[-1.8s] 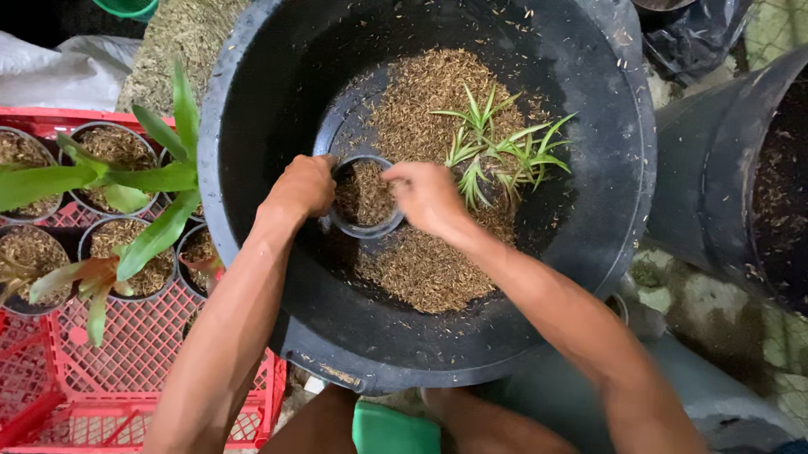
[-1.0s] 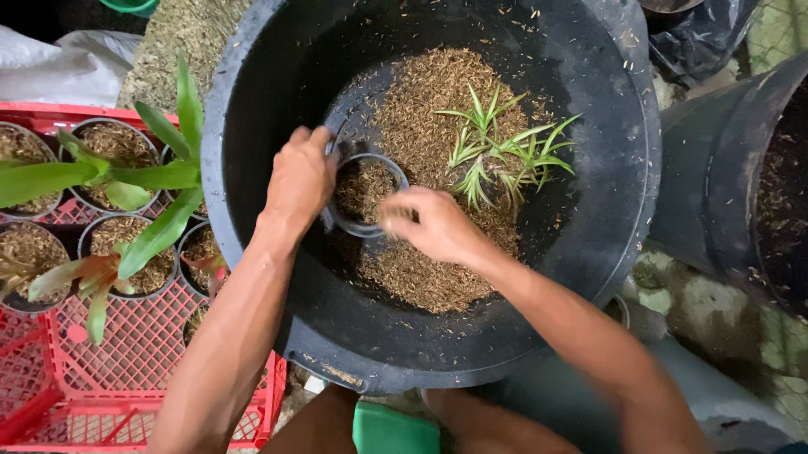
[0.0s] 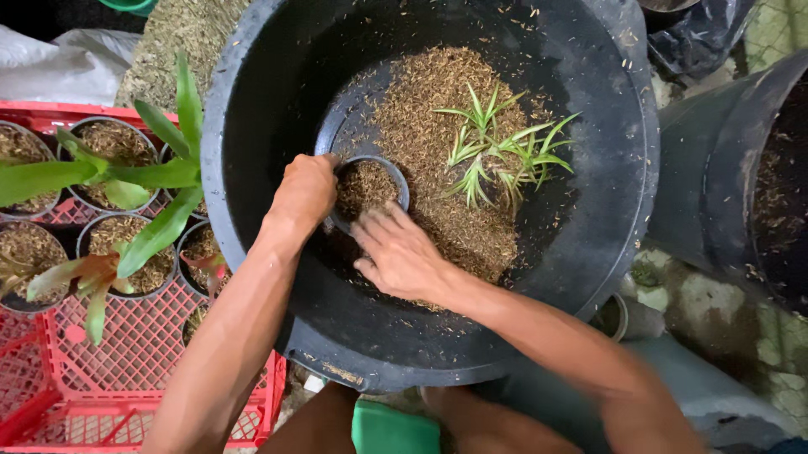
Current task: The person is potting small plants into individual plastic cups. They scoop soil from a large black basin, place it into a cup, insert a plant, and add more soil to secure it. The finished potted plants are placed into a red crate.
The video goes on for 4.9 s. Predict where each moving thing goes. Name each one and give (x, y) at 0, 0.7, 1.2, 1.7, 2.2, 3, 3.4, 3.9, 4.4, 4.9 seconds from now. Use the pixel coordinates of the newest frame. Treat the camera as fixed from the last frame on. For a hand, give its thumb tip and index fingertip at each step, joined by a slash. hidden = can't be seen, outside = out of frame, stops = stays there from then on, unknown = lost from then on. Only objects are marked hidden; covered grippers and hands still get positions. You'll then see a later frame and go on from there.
small spider plant cutting: (462, 153) (462, 153) (455, 149) (379, 180) (359, 181) (356, 193) (361, 194) stops
left hand: (330, 176)/(333, 170) (342, 166)/(335, 156) (347, 149)/(343, 141) (348, 154)/(353, 164) (356, 181)/(351, 187) (346, 190)/(349, 191) (349, 192)/(352, 191) (357, 192)/(350, 186) (360, 185)/(355, 180) (351, 184)/(348, 179)
right hand: (360, 259)/(361, 217) (464, 219)/(459, 217) (481, 153)/(477, 149) (387, 179)/(398, 171) (377, 184)/(377, 176) (441, 273)/(407, 252) (423, 221)/(415, 218) (417, 169)/(391, 164) (392, 176)/(392, 179) (448, 278)/(417, 263)

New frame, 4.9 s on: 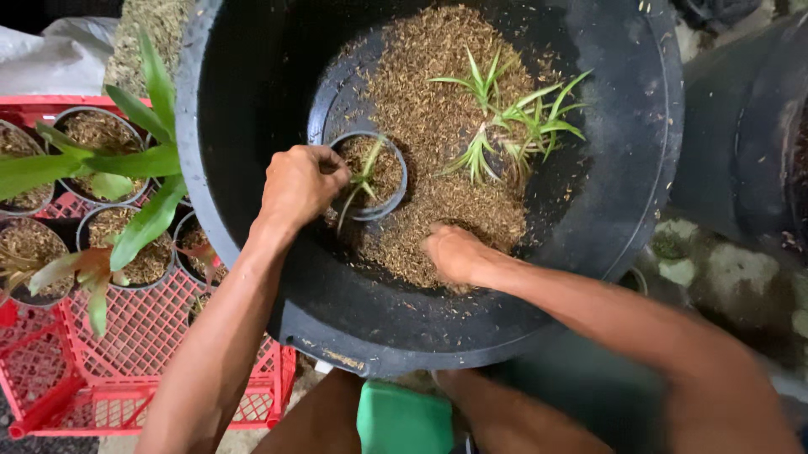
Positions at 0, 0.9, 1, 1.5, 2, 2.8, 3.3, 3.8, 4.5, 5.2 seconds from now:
left hand: (343, 169)/(340, 164) (350, 166)/(347, 162) (351, 168)/(347, 163) (349, 166)/(345, 161) (353, 170)/(347, 161) (353, 172)/(351, 167) (352, 170)/(351, 162) (354, 165)/(352, 151) (354, 162)/(353, 149) (352, 150)/(349, 147)
right hand: (455, 261)/(422, 247) (408, 199)/(400, 175) (416, 207)/(403, 183) (424, 222)/(418, 208) (437, 273)/(407, 248) (391, 138)/(383, 120) (400, 125)/(363, 109) (406, 189)/(361, 140) (438, 236)/(435, 231) (401, 226)/(389, 237)

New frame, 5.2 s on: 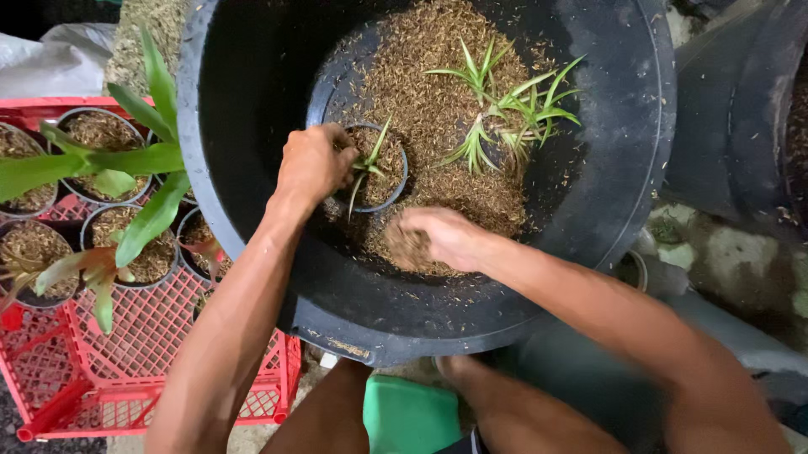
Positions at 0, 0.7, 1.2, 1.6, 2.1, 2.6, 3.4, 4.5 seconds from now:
small dark plastic pot: (369, 166) (369, 166) (369, 166) (369, 166) (369, 166) (363, 188) (430, 335) (506, 448)
small spider plant cutting: (367, 166) (371, 166) (369, 169) (369, 174) (364, 177) (359, 184) (423, 228) (474, 275)
left hand: (353, 152)/(350, 149) (357, 152)/(352, 146) (356, 151)/(354, 150) (361, 156)/(352, 151) (305, 170)/(306, 168) (298, 142)/(314, 174) (353, 249)/(362, 238) (385, 322)/(391, 272)
right hand: (403, 224)/(392, 236) (367, 248)/(354, 203) (384, 189)/(390, 162) (387, 186)/(386, 163) (419, 152)/(417, 117) (399, 175)/(393, 172) (572, 206)/(552, 172) outside/(546, 399)

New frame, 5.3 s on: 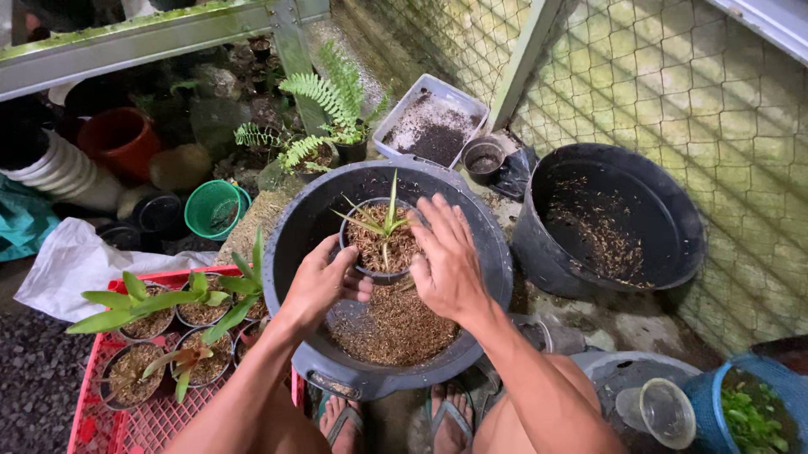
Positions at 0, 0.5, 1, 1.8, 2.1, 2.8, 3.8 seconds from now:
small dark plastic pot: (383, 240) (391, 252) (379, 241) (388, 232) (393, 237) (396, 238) (393, 252)
small spider plant cutting: (386, 231) (394, 246) (383, 234) (387, 221) (392, 229) (391, 231) (387, 246)
left hand: (353, 246)/(361, 240) (359, 252)/(366, 247) (350, 249)/(356, 238) (367, 246)/(352, 208) (375, 251)/(373, 212) (378, 253)/(381, 212) (365, 251)/(382, 220)
right hand: (423, 256)/(416, 215) (424, 262)/(408, 235) (415, 267)/(404, 232) (427, 230)/(423, 241) (433, 228)/(432, 236) (432, 231)/(430, 249) (424, 235)/(426, 250)

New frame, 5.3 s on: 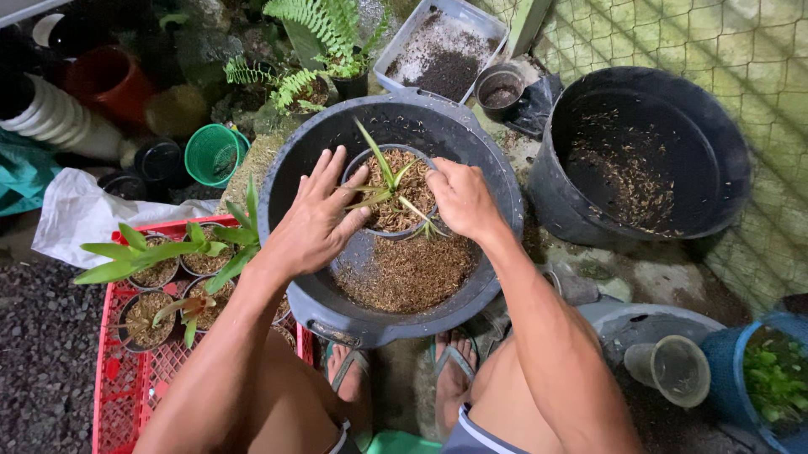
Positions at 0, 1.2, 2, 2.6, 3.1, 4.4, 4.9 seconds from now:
small dark plastic pot: (393, 192) (432, 167) (420, 170) (402, 184) (394, 195) (381, 166) (385, 169)
small spider plant cutting: (391, 187) (434, 154) (422, 158) (403, 176) (394, 188) (383, 162) (389, 164)
left hand: (366, 212)/(363, 165) (307, 228)/(292, 175) (344, 183)/(328, 161) (385, 197)/(369, 172) (348, 176)/(364, 204) (352, 179)/(360, 176) (362, 182)/(368, 180)
right hand: (434, 170)/(438, 181) (476, 158)/(471, 173) (463, 166)/(457, 176) (448, 173)/(440, 184) (431, 170)/(424, 175) (409, 210)/(414, 185) (404, 215)/(402, 194)

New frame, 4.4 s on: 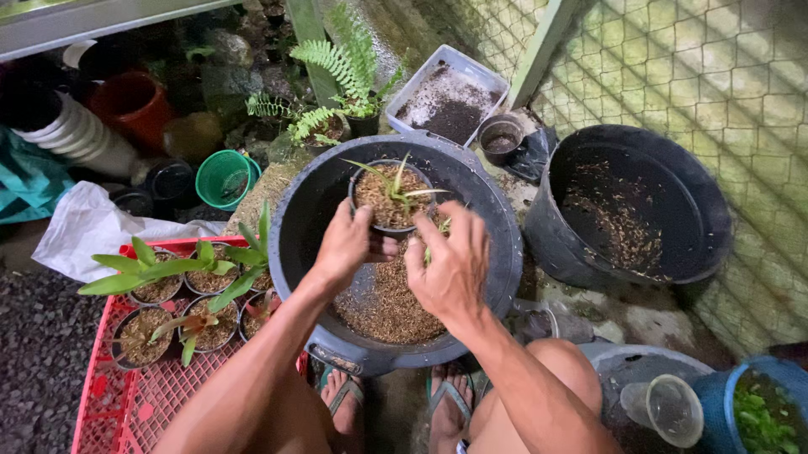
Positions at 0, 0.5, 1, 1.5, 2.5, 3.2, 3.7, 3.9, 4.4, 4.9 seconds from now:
small dark plastic pot: (393, 198) (397, 201) (403, 208) (410, 205) (423, 192) (404, 214) (404, 210) (401, 199) (403, 227) (415, 227)
small spider plant cutting: (395, 194) (401, 197) (407, 204) (414, 200) (430, 185) (410, 206) (407, 202) (403, 191) (401, 224) (415, 225)
left hand: (365, 208)/(372, 206) (375, 211)/(380, 210) (379, 216)/(384, 211) (358, 187)/(373, 165) (353, 191)/(356, 176) (380, 204)/(382, 217) (368, 206)/(375, 217) (366, 198)/(379, 199) (368, 212)/(379, 213) (379, 216)/(384, 203)
right hand: (419, 240)/(424, 217) (415, 243)/(413, 224) (438, 213)/(433, 221) (449, 217)/(441, 225) (461, 200)/(453, 209) (451, 210)/(446, 204) (449, 197)/(441, 206) (477, 193)/(452, 186) (443, 192)/(438, 198) (439, 199)/(437, 194)

